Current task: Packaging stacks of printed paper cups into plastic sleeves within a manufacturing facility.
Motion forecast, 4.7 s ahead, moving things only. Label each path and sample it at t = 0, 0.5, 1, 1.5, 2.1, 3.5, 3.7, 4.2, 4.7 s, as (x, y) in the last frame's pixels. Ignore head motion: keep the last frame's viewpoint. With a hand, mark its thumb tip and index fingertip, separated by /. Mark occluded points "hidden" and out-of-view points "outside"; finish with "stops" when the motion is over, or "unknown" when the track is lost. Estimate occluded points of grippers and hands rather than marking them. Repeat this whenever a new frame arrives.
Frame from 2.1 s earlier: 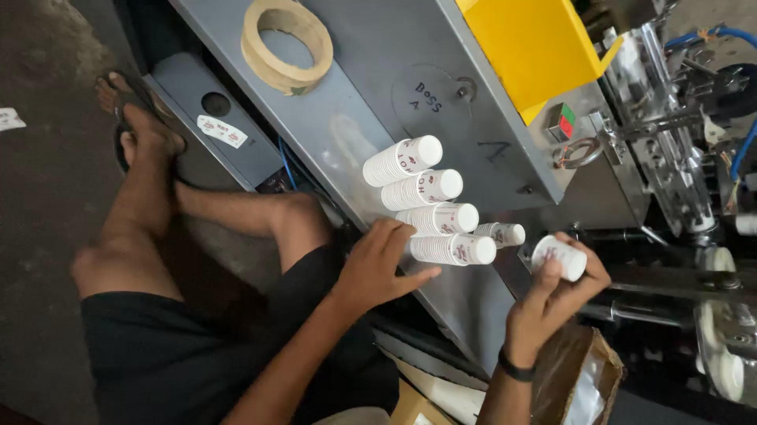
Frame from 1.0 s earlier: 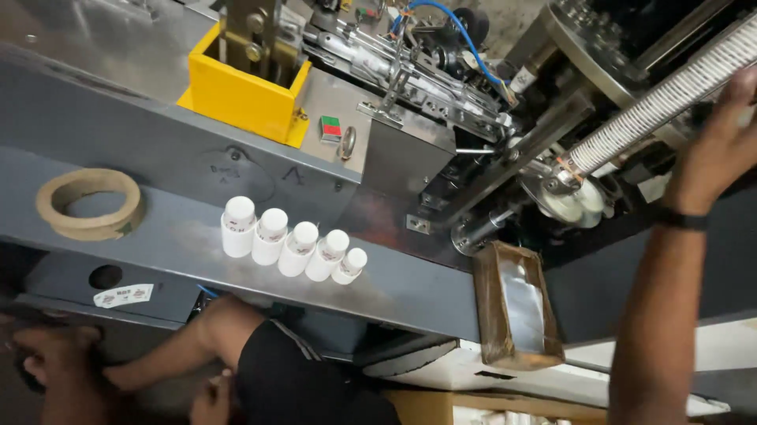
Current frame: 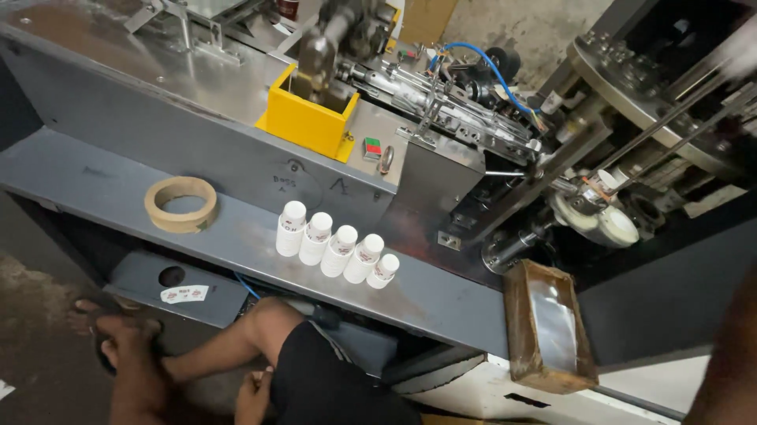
long stack of paper cups: (736, 50) (451, 252) (440, 147) (412, 171) stops
stack of printed paper cups: hidden hidden hidden (512, 142) (429, 240) (458, 227) (463, 234) (408, 236) (461, 240)
right hand: (646, 107)/(667, 90) (462, 309)/(464, 264) (446, 142)/(470, 127) (448, 156)/(465, 139) (398, 255)/(399, 236) (412, 249)/(420, 229) (421, 250)/(432, 228) (391, 257)/(403, 228) (424, 257)/(434, 234)

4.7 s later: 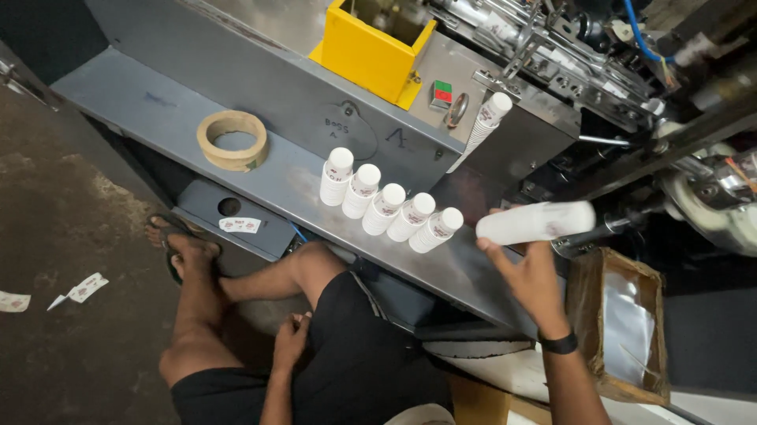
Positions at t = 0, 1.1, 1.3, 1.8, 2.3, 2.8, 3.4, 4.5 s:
stack of printed paper cups: (536, 223) (459, 231) stops
clear plastic sleeves: hidden hidden (625, 309) (617, 319) (429, 329) (368, 330) (341, 312) (343, 366)
left hand: (308, 314)/(305, 321) (300, 319)/(297, 322) (302, 315)/(301, 320) (319, 301)/(311, 300) (379, 365)/(379, 359) (344, 357)/(361, 342) (330, 347)/(332, 343) (343, 375)/(336, 380)
right hand: (482, 241)/(500, 214) (621, 266)/(619, 251) (625, 309)/(628, 299) (619, 315)/(608, 304) (437, 284)/(441, 277) (368, 277)/(372, 267) (353, 287)/(353, 271) (366, 373)/(355, 366)

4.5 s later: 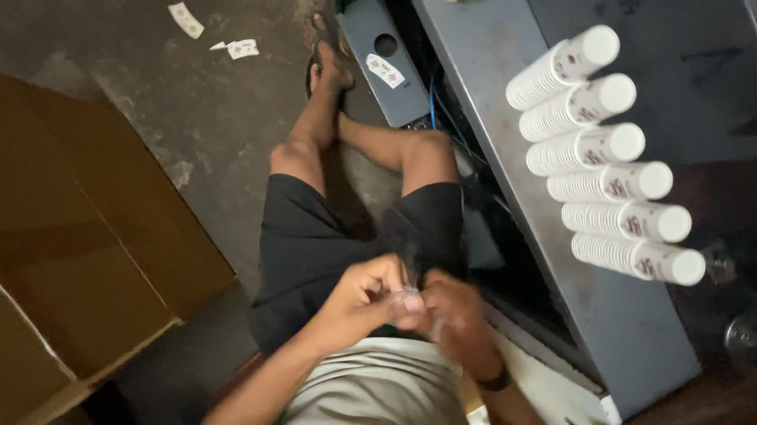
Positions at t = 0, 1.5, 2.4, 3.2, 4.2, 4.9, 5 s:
stack of printed paper cups: (636, 257) (547, 328) (376, 217) hidden hidden hidden hidden
clear plastic sleeves: (414, 295) (507, 341) (604, 340) (461, 294) (452, 307) (449, 319) (497, 267)
left hand: (410, 304)/(400, 301) (508, 311)/(538, 293) (356, 202)/(375, 210) (468, 311)/(463, 299) (450, 319)/(434, 315) (442, 290)/(441, 287) (472, 290)/(475, 280)
right hand: (432, 322)/(420, 303) (490, 343)/(491, 331) (570, 337)/(584, 307) (439, 307)/(463, 260) (444, 345)/(451, 333) (453, 311)/(453, 304) (499, 302)/(506, 298)

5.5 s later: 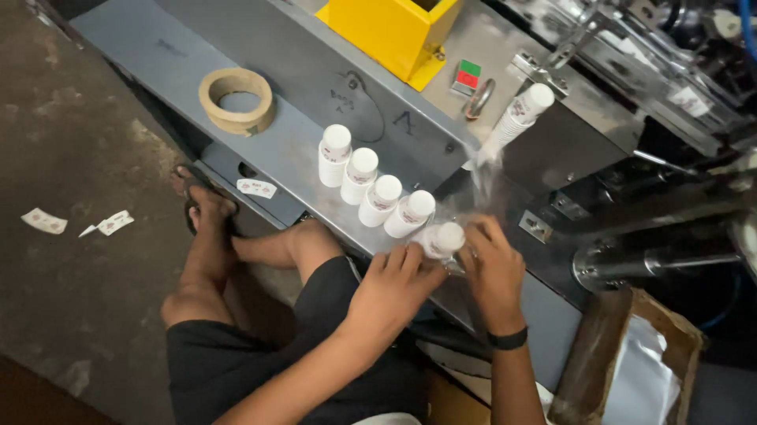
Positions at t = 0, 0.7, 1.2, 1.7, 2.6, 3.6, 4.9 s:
stack of printed paper cups: (438, 242) (390, 314) (352, 372) hidden hidden hidden hidden
stack of printed paper cups: (409, 214) (409, 214) (409, 214) (409, 214) (409, 214) (423, 224) (254, 324)
clear plastic sleeves: (475, 218) (368, 380) (424, 376) (405, 340) (335, 309) (399, 193) hidden
left hand: (419, 280)/(430, 267) (388, 343)/(394, 321) (340, 342)/(344, 331) (367, 361)/(390, 358) (343, 345)/(330, 344) (408, 263)/(423, 245) (213, 311)/(227, 314)
right hand: (461, 247)/(461, 233) (365, 352)/(371, 346) (417, 317)/(413, 308) (396, 351)/(402, 311) (365, 363)/(363, 365) (448, 222)/(444, 204) (485, 202)/(500, 185)

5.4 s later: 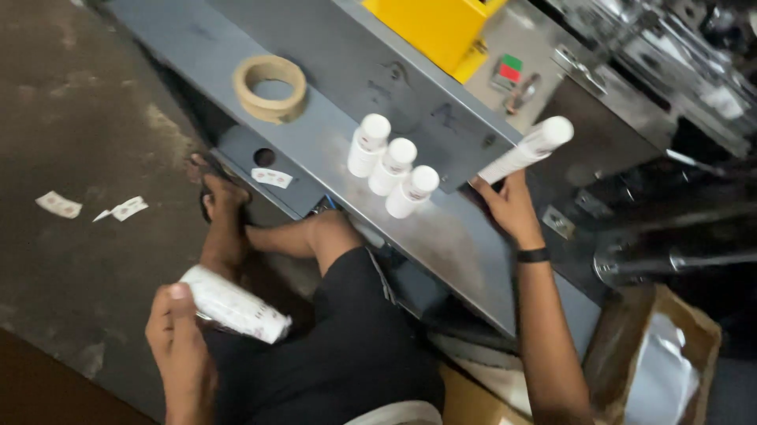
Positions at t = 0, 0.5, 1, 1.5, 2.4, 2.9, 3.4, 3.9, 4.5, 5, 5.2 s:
long stack of paper cups: (524, 152) (636, 201) (437, 288) (421, 217) stops
short stack of printed paper cups: hidden hidden hidden (353, 296) (360, 293) (410, 301) (455, 288) (502, 190) (490, 191) stops
left hand: (181, 290)/(204, 294) (422, 405)/(428, 391) (382, 297)/(390, 296) (358, 290)/(358, 289) (368, 288)/(366, 285) (355, 277)/(394, 269) (394, 305)/(417, 280) (373, 298)/(382, 290) (317, 297)/(317, 297) stops
right hand: (480, 181)/(509, 147) (518, 217)/(572, 179) (417, 315)/(421, 269) (416, 229)/(443, 197) (452, 220)/(493, 187) (440, 304)/(427, 267) (468, 296)/(481, 260) (481, 199)/(512, 184) (464, 209)/(491, 193) stops

